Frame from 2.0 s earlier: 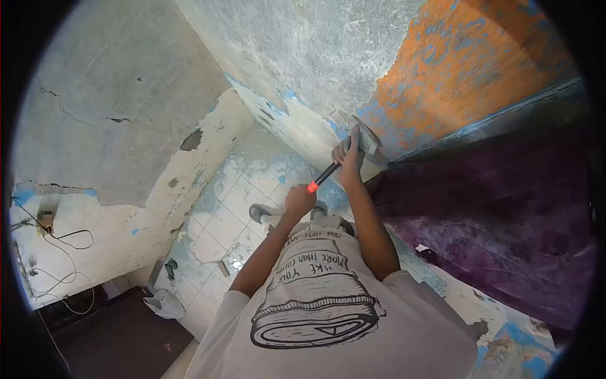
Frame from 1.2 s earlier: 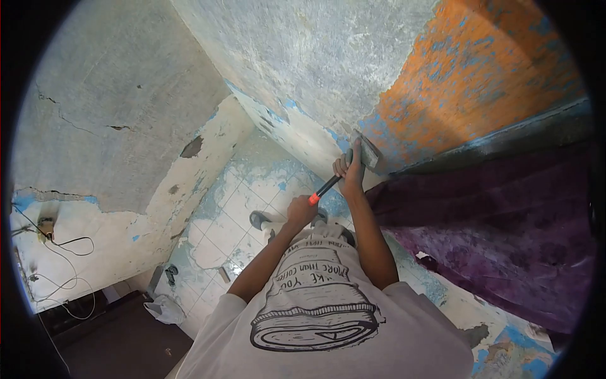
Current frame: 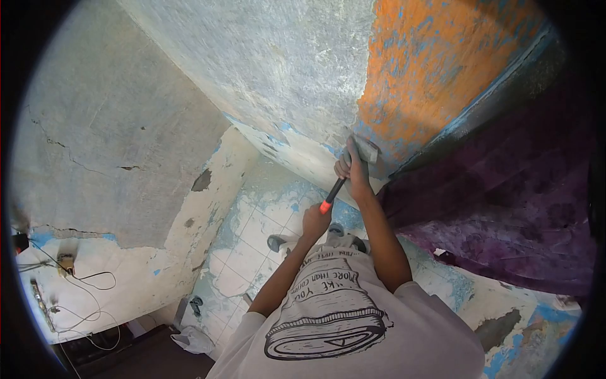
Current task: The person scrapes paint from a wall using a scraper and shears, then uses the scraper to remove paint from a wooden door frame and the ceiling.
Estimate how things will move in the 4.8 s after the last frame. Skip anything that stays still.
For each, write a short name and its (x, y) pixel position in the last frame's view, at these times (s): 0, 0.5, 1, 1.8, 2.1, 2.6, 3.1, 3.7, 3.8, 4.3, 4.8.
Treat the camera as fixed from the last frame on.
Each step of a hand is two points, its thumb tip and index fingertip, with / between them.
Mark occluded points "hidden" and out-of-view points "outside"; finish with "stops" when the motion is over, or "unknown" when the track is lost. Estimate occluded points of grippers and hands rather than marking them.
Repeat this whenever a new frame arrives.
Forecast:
paint scraper with orange and black handle: (340, 183) (337, 185) (336, 192) (314, 197) (317, 228) (312, 246) (378, 221) (381, 203) (378, 201) (376, 197) (370, 195)
left hand: (332, 204)/(325, 212) (329, 203)/(323, 211) (332, 214)/(323, 224) (313, 220)/(320, 215) (310, 220)/(318, 219) (290, 234)/(304, 229) (361, 223)/(361, 222) (379, 205)/(375, 194) (381, 193)/(374, 190) (390, 171)/(383, 181) (386, 172)/(380, 178)
right hand: (349, 141)/(352, 164) (345, 148)/(353, 167) (335, 165)/(344, 175) (315, 204)/(319, 206) (318, 236)/(318, 219) (333, 266)/(328, 253) (397, 215)/(396, 232) (405, 213)/(407, 231) (401, 212)/(403, 230) (370, 218)/(383, 230) (355, 218)/(370, 231)

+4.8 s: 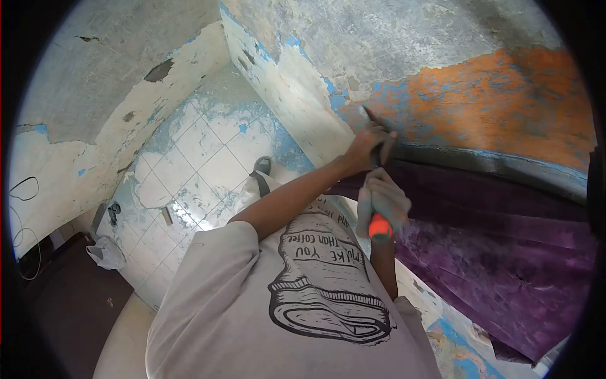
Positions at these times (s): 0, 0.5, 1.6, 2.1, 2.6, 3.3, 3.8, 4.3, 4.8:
paint scraper with orange and black handle: (377, 163) (357, 155) (339, 145) (346, 143) (332, 138) (329, 140) (345, 150) (352, 153) (364, 160)
left hand: (393, 145)/(384, 147) (368, 138)/(364, 143) (358, 129)/(351, 135) (365, 125)/(359, 130) (350, 125)/(349, 132) (349, 130)/(348, 130) (364, 135)/(359, 138) (365, 148)/(359, 148) (375, 146)/(368, 151)
right hand: (365, 186)/(376, 207) (343, 174)/(356, 191) (323, 163)/(335, 175) (328, 155)/(336, 176) (313, 152)/(324, 171) (307, 151)/(315, 170) (323, 162)/(332, 184) (344, 164)/(351, 183) (359, 173)/(369, 193)

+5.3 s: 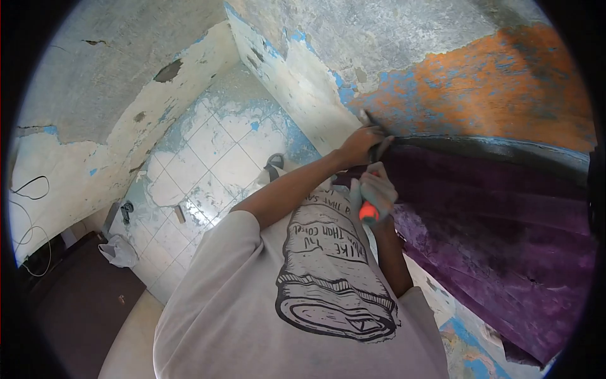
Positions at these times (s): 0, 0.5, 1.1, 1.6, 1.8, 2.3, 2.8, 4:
paint scraper with orange and black handle: (371, 159) (374, 162) (341, 146) (346, 143) (351, 143) (337, 134) (342, 136) (350, 149)
left hand: (388, 141)/(385, 146) (386, 152)/(387, 152) (354, 135)/(360, 132) (363, 133)/(366, 129) (364, 134)/(370, 128) (344, 136)/(349, 130) (360, 124)/(358, 126) (359, 132)/(349, 128)
right hand: (359, 177)/(368, 196) (356, 178)/(366, 197) (322, 155)/(333, 170) (327, 154)/(334, 173) (338, 151)/(344, 169) (327, 142)/(332, 157) (324, 140)/(334, 157) (346, 175)/(348, 171)

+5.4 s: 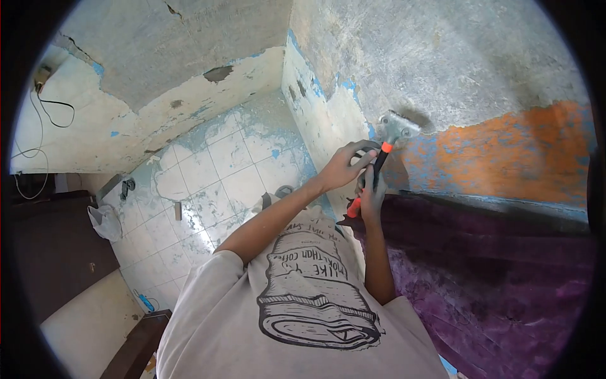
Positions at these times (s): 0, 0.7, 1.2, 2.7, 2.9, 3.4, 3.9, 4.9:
paint scraper with orange and black handle: (378, 164) (359, 204) (352, 193) stops
left hand: (375, 157)/(377, 148) (341, 231)/(337, 228) (341, 218)/(335, 219) (344, 217)/(339, 218) (343, 216)/(338, 218) (346, 218)/(342, 217) (344, 217)/(341, 218) (340, 215)/(337, 217)
right hand: (369, 169)/(363, 170) (374, 186)/(364, 191) (363, 167)/(361, 176) (362, 161)/(362, 166) stops

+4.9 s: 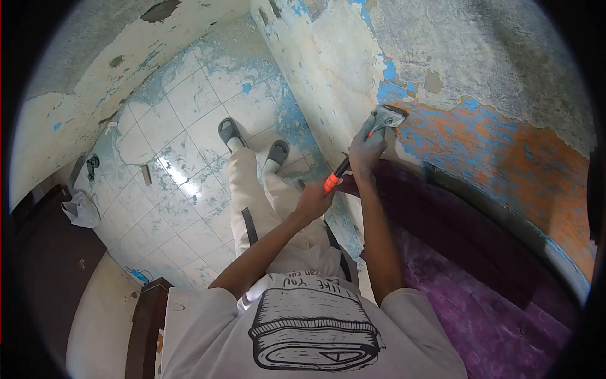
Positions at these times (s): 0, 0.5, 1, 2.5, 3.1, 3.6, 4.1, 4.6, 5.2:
paint scraper with orange and black handle: (350, 157) (349, 155) (352, 159) (351, 155) (348, 151) (326, 176) (433, 168) (501, 183) (431, 159)
left hand: (336, 185)/(331, 185) (335, 181)/(328, 183) (337, 186)/(332, 185) (340, 183)/(334, 188) (334, 179)/(330, 179) (294, 197)/(283, 186) (379, 177)/(352, 172) (437, 179)/(412, 165) (385, 166)/(355, 164)
right hand: (372, 118)/(370, 121) (369, 116)/(370, 119) (373, 116)/(372, 117) (366, 113)/(370, 119) (368, 108)/(365, 120) (371, 162)/(361, 161) (508, 177)/(487, 169) (563, 208)/(544, 195) (506, 151)/(482, 146)

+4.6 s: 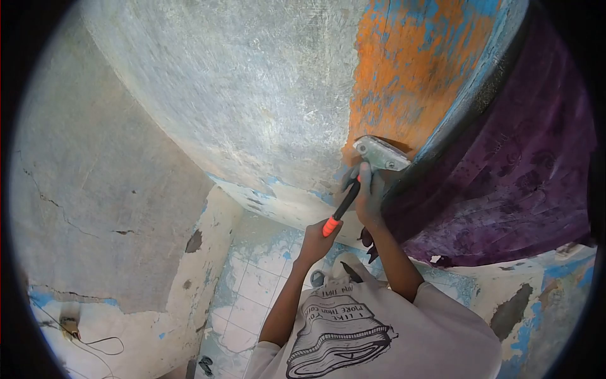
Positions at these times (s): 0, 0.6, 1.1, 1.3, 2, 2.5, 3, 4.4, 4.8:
paint scraper with orange and black handle: (349, 197) (343, 216) (342, 218) (348, 207) (345, 217) (344, 219) (339, 220) (335, 215) (329, 217)
left hand: (341, 224)/(335, 228) (341, 236)/(333, 247) (341, 235)/(334, 248) (348, 228)/(341, 241) (348, 239)/(341, 250) (343, 241)/(336, 253) (334, 241)/(331, 249) (328, 236)/(322, 240) (325, 240)/(317, 245)
right hand: (364, 164)/(353, 179) (346, 180)/(340, 192) (345, 182)/(345, 197) (348, 165)/(349, 179) (342, 175)/(347, 190) (342, 177)/(343, 190) (340, 184)/(340, 201) (337, 184)/(336, 191) (331, 189)/(331, 206)

